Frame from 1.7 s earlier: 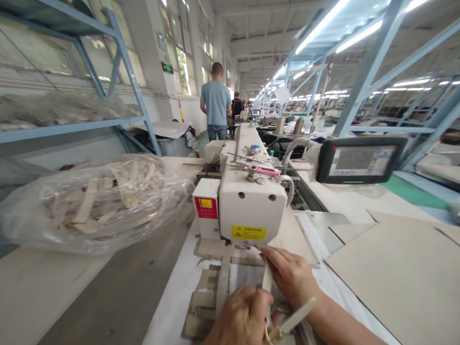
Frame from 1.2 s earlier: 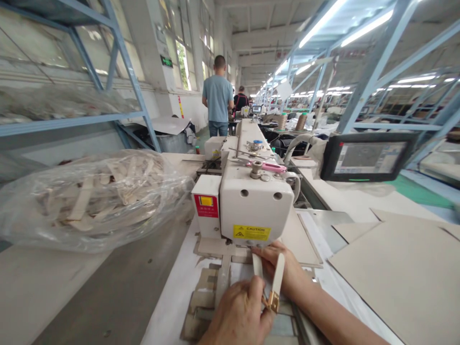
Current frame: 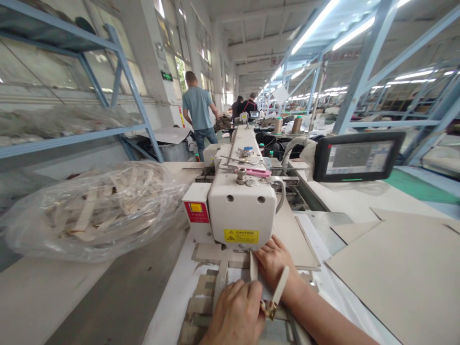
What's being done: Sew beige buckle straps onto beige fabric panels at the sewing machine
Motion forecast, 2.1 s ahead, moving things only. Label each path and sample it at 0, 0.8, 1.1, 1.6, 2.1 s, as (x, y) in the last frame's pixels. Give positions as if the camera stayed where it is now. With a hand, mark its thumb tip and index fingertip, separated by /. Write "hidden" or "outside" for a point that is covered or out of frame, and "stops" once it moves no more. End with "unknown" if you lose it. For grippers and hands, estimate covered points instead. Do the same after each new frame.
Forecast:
beige strap with gold buckle: (264, 302) (261, 302) (257, 316) (250, 320) (258, 325)
left hand: (247, 308)/(259, 300) (248, 309)/(258, 303) (243, 319)/(251, 318) (235, 325)/(245, 321) (257, 334)/(254, 319)
right hand: (256, 255)/(251, 257) (264, 265)/(252, 254) (258, 272)/(250, 262) (255, 273)/(247, 262) (288, 294)/(262, 275)

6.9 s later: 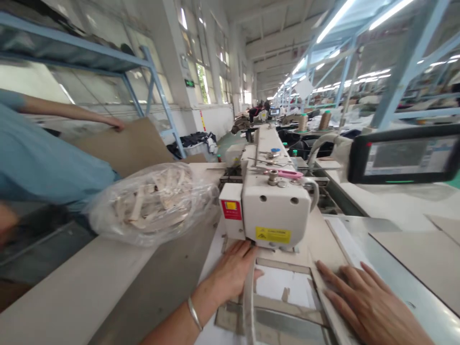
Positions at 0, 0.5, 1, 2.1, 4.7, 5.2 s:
beige strap with gold buckle: hidden hidden hidden hidden (194, 266) outside
beige fabric panel with handle: (291, 251) (293, 251) (289, 251) (290, 252) hidden (301, 249)
left hand: (259, 274)/(258, 250) (247, 282)/(254, 259) (253, 279)/(255, 257) (251, 278)/(253, 259) (192, 273)/(198, 252) (227, 325)/(237, 333)
right hand: (332, 293)/(315, 270) (324, 294)/(318, 273) (318, 284)/(306, 262) (320, 287)/(312, 264) unknown

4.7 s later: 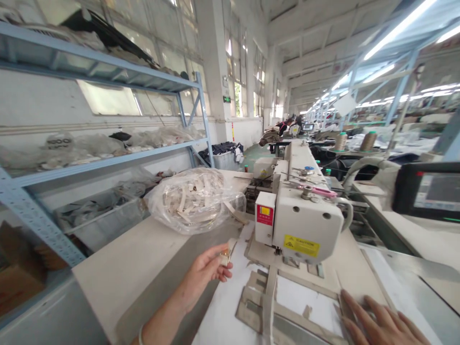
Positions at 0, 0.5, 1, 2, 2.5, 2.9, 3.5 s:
beige strap with gold buckle: (226, 256) (273, 332) (333, 324) (312, 326) (309, 334) (300, 333) (305, 334)
left hand: (226, 259)/(227, 247) (255, 308)/(262, 319) outside (306, 323)/(322, 325) (304, 330)/(318, 337) (293, 327)/(305, 334) (298, 339)/outside

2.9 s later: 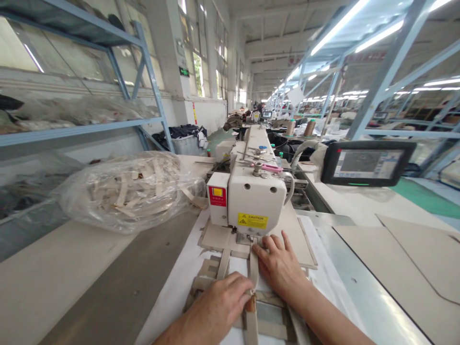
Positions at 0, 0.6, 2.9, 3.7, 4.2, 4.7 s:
beige fabric panel with handle: hidden hidden outside (369, 290) (328, 264) (272, 234)
right hand: (258, 257)/(252, 250) (261, 261)/(253, 252) outside outside/(340, 312) (365, 336)/(339, 310) (290, 252)/(280, 249)

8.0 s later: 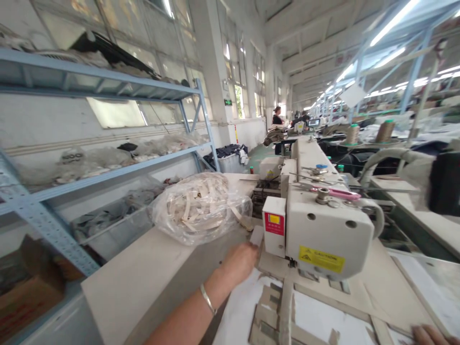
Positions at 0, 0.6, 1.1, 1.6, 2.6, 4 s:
beige strap with gold buckle: (254, 237) (252, 249) (345, 325) (334, 317) (330, 315) (332, 340)
beige fabric panel with handle: hidden (337, 281) (351, 280) stops
left hand: (258, 256)/(258, 260) (248, 262)/(252, 259) outside outside/(358, 343) outside outside

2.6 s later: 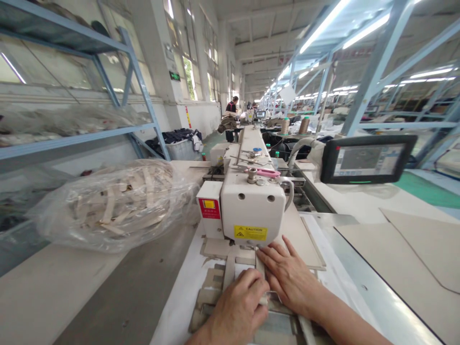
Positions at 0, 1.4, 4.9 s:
beige strap with gold buckle: (260, 278) (260, 296) hidden
beige fabric panel with handle: (428, 249) (428, 249) (381, 293)
left hand: (257, 305)/(271, 299) (254, 339)/(259, 321) outside/(341, 329)
right hand: (272, 276)/(255, 257) (272, 284)/(255, 267) unknown

